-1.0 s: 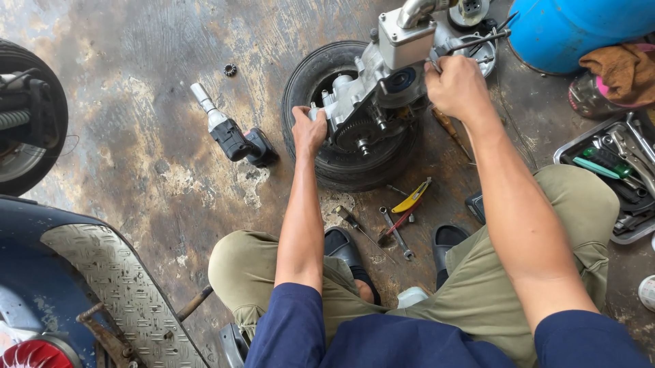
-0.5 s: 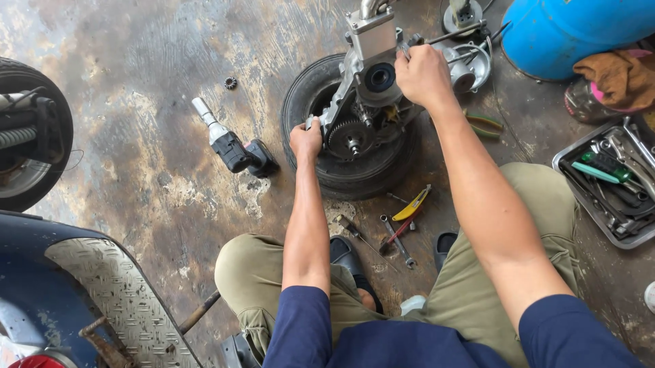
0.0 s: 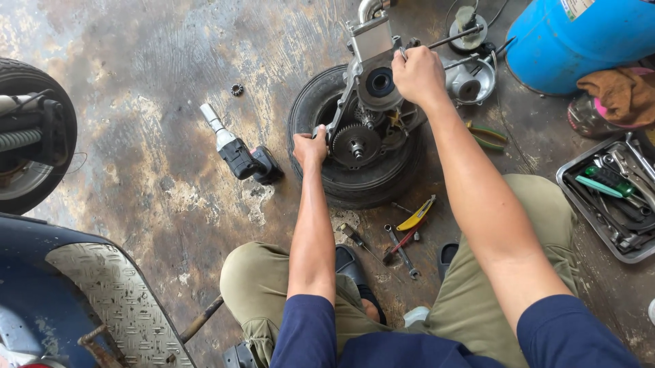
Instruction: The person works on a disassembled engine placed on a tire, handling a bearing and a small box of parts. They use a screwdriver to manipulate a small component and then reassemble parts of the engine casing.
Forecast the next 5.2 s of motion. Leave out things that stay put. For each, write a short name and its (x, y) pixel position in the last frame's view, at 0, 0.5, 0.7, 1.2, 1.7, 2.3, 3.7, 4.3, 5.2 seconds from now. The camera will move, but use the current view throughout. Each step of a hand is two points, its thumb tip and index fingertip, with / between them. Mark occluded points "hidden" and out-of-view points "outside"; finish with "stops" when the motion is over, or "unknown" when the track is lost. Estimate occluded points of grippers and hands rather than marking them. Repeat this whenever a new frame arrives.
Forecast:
silver engine casing with gears: (375, 98) (372, 98) (370, 95) (368, 91) (369, 91) (367, 79) (361, 88) (366, 88) (364, 93)
small slim metal tool: (402, 53) (402, 54) (398, 50) (392, 41) (452, 97) (468, 122) (451, 145) (444, 152) (427, 152)
left hand: (321, 127)/(310, 139) (337, 101)/(337, 100) (338, 100)/(335, 100) (342, 103)/(332, 101) (339, 106)/(333, 102) (339, 101)/(326, 100) (330, 105)/(321, 102) (333, 97)/(325, 100) (342, 93)/(335, 84)
right hand: (399, 55)/(407, 76) (397, 53)/(405, 76) (391, 47)/(389, 73) (387, 40)/(396, 64) (440, 92)/(427, 98) (455, 123)/(447, 113) (452, 131)/(449, 123) (437, 142)/(433, 136) (416, 131)/(417, 134)

